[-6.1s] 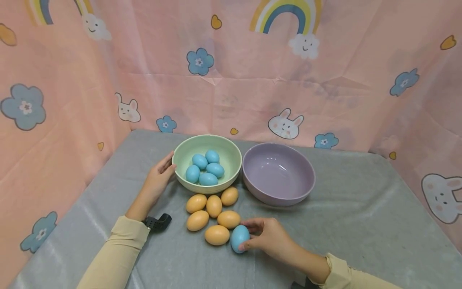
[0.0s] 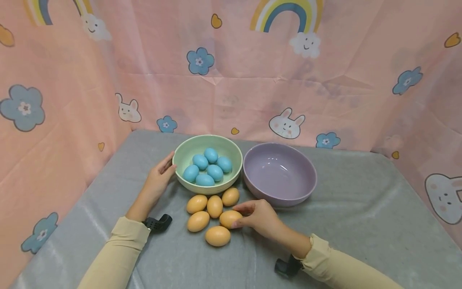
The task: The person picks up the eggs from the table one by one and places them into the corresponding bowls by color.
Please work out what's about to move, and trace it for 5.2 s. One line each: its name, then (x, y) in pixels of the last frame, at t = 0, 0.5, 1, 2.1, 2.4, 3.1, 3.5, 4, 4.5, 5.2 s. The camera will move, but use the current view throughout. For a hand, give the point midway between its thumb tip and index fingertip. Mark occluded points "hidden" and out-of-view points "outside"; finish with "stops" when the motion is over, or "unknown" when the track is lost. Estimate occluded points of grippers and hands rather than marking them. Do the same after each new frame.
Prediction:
orange egg: (231, 219) (247, 189) (260, 174) (263, 181) (263, 183) (267, 180) stops
orange egg: (217, 236) (217, 236) (217, 236) (217, 236) (217, 236) (217, 236) (217, 236) (218, 235) (218, 234) (240, 196)
right hand: (239, 215) (254, 187) (267, 172) (269, 178) (269, 180) (241, 203) (230, 222) (226, 230) (225, 231) (248, 194)

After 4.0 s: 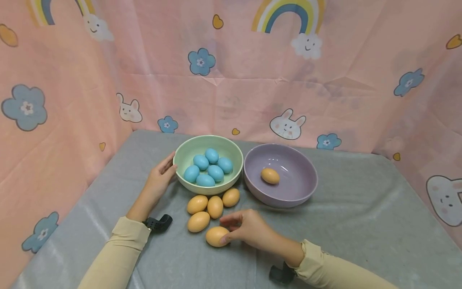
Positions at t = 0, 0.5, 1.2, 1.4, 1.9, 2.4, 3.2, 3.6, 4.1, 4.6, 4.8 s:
orange egg: (218, 236) (219, 235) (241, 196) (247, 189) (261, 174) (272, 164) (279, 163) (275, 168) stops
right hand: (226, 230) (225, 231) (249, 195) (255, 188) (269, 171) (279, 162) (286, 161) (283, 165) (282, 168) (279, 164) (272, 165)

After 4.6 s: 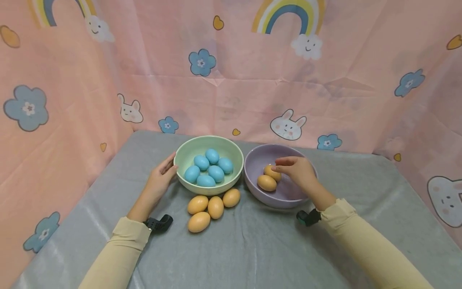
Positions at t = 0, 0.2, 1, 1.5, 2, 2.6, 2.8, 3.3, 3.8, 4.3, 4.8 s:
orange egg: (232, 197) (232, 197) (232, 197) (232, 197) (232, 197) (231, 199) (232, 202) (243, 185) (255, 170) (262, 166) (261, 167)
right hand: (279, 164) (273, 165) (249, 188) (242, 198) (239, 197) (237, 196) (238, 198) (250, 183) (262, 169) (268, 164) (267, 165)

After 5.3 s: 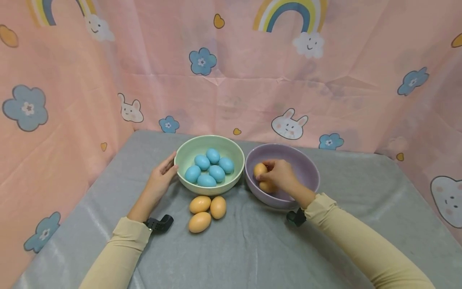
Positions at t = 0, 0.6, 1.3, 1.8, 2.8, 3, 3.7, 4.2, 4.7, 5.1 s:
orange egg: (261, 171) (263, 172) (269, 176) stops
orange egg: (218, 207) (218, 207) (218, 207) (218, 207) (218, 207) (218, 207) (227, 206) (246, 192) (260, 172) (271, 164)
right hand: (265, 170) (256, 174) (239, 200) (234, 206) (226, 206) (225, 205) (234, 204) (253, 189) (269, 170) (278, 161)

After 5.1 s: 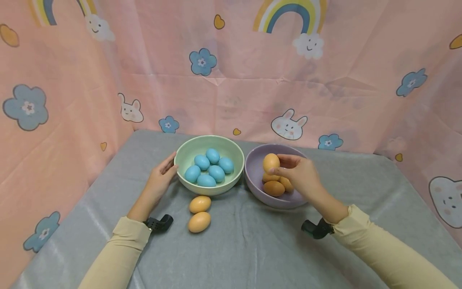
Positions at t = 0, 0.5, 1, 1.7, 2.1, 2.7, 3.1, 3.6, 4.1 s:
orange egg: (271, 164) (281, 160) (283, 162) (269, 168) stops
right hand: (278, 161) (288, 157) (291, 160) (289, 162) (273, 158) (245, 181) (231, 196) (219, 203) (214, 202)

